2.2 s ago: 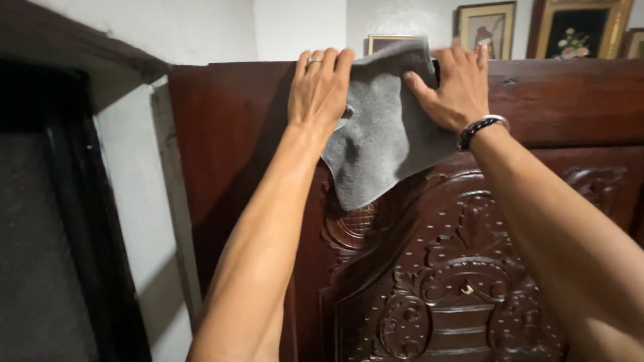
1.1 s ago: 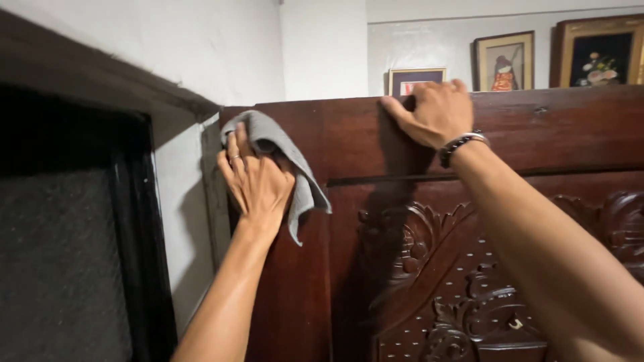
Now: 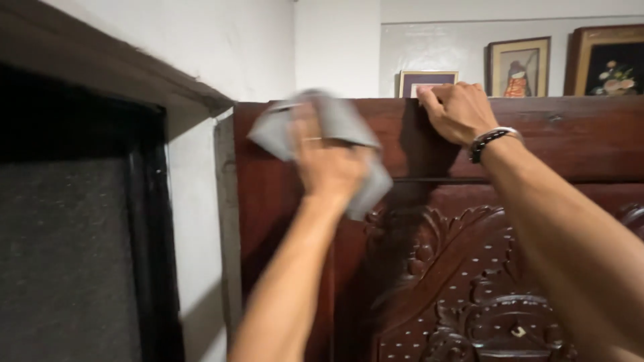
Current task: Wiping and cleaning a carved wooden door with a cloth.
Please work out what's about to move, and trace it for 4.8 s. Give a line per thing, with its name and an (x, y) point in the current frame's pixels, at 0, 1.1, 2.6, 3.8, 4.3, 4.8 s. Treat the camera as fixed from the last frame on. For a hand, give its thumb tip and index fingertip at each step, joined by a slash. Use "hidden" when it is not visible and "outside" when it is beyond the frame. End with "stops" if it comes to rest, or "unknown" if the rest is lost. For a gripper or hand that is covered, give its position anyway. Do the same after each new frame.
gray cleaning cloth: (327, 146) (429, 133) (316, 141) (221, 158) (395, 138) (234, 147)
left hand: (361, 135)/(313, 97) (456, 140)/(429, 79) (346, 151)/(309, 88) (254, 158)/(199, 132) (428, 154)/(399, 94) (273, 148)/(227, 103)
right hand: (421, 87)/(423, 94) (498, 87)/(513, 116) (472, 88)/(475, 108) (466, 88)/(474, 108) stops

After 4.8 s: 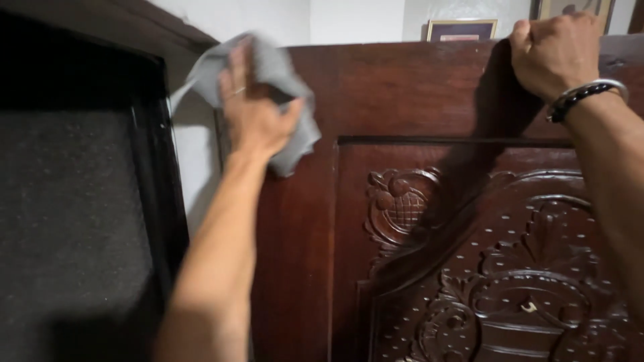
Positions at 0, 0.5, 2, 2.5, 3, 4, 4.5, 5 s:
gray cleaning cloth: (260, 99) (390, 88) (405, 91) (402, 96) (331, 101) (201, 111) (520, 102) (361, 106)
left hand: (300, 100)/(252, 48) (439, 87)/(400, 40) (338, 44)/(327, 32) (307, 66)/(290, 50) (297, 91)/(277, 45) (320, 73)/(298, 51) (326, 76)/(308, 47) (336, 65)/(325, 55)
right hand: (528, 30)/(536, 59) (522, 25)/(529, 61) (376, 105)/(394, 44) (393, 108)/(424, 56) (290, 119)/(311, 60) (213, 141)/(219, 89) (485, 110)/(554, 70) (299, 130)/(318, 94)

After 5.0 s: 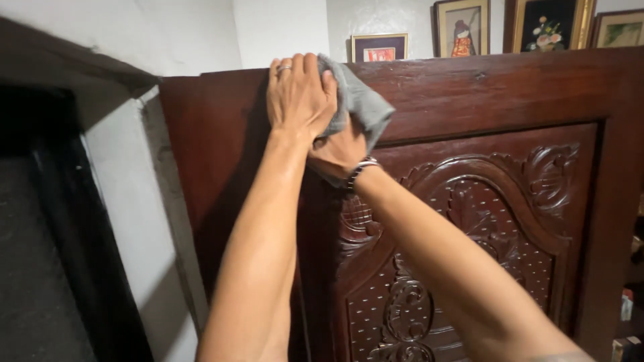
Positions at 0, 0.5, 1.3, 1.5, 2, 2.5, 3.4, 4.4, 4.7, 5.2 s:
gray cleaning cloth: (354, 109) (539, 95) (249, 133) (398, 103) (395, 91) (561, 94) (576, 80) (564, 81) outside (416, 113)
left hand: (327, 73)/(312, 63) (348, 69)/(324, 64) (365, 73)/(334, 57) (353, 65)/(326, 54) (344, 63)/(316, 52) (417, 66)/(390, 60) (494, 65)/(485, 50) (472, 67)/(454, 49) (460, 69)/(443, 53) (453, 64)/(425, 57)
right hand: (297, 137)/(309, 100) (508, 103)/(548, 73) (283, 160)/(281, 119) (380, 123)/(402, 78) (354, 116)/(364, 78) (533, 107)/(572, 70) (553, 94)/(589, 50) (544, 104)/(555, 61) (626, 103)/(638, 105) (381, 144)/(383, 124)

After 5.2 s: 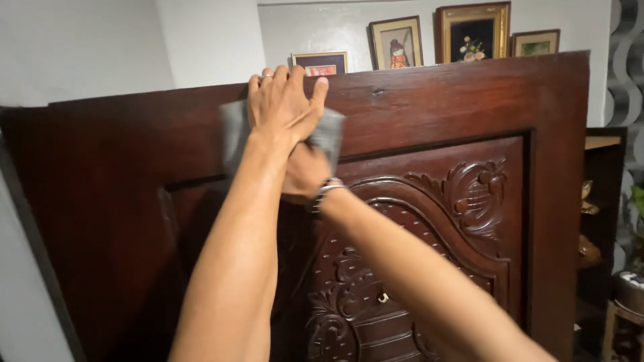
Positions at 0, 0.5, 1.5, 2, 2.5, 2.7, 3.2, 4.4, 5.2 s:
gray cleaning cloth: (307, 136) (539, 117) (609, 116) (408, 173) (546, 184) (506, 188) (494, 184) (441, 197) (512, 187)
left hand: (323, 82)/(299, 75) (348, 87)/(313, 69) (443, 93)/(423, 66) (424, 101)/(411, 66) (415, 105)/(404, 75) (414, 110)/(395, 74) (409, 195)/(405, 173) (374, 223)/(371, 189) (437, 279)/(430, 271)
right hand: (269, 171)/(274, 148) (507, 129)/(547, 92) (570, 121)/(590, 113) (391, 199)/(397, 188) (518, 202)/(536, 170) (464, 206)/(490, 171) (476, 201)/(488, 165) (415, 225)/(412, 190) (484, 216)/(486, 187)

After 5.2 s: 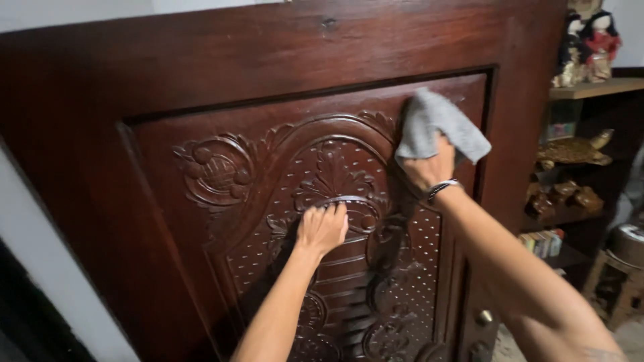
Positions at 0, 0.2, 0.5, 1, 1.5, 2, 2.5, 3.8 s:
gray cleaning cloth: (439, 128) (375, 135) (385, 128) (394, 164) (384, 165) (390, 166) (403, 208) (416, 208)
left hand: (348, 215)/(341, 207) (351, 218)/(347, 214) (347, 228)/(347, 222) (350, 231)/(353, 219) (353, 225)/(353, 217) (364, 196)/(367, 177) (383, 237)/(395, 209) (397, 225)/(402, 201)
right hand: (410, 157)/(412, 127) (353, 157)/(363, 117) (369, 147)/(377, 107) (372, 189)/(371, 154) (367, 188)/(363, 154) (378, 189)/(375, 166) (384, 230)/(389, 217) (394, 228)/(399, 219)

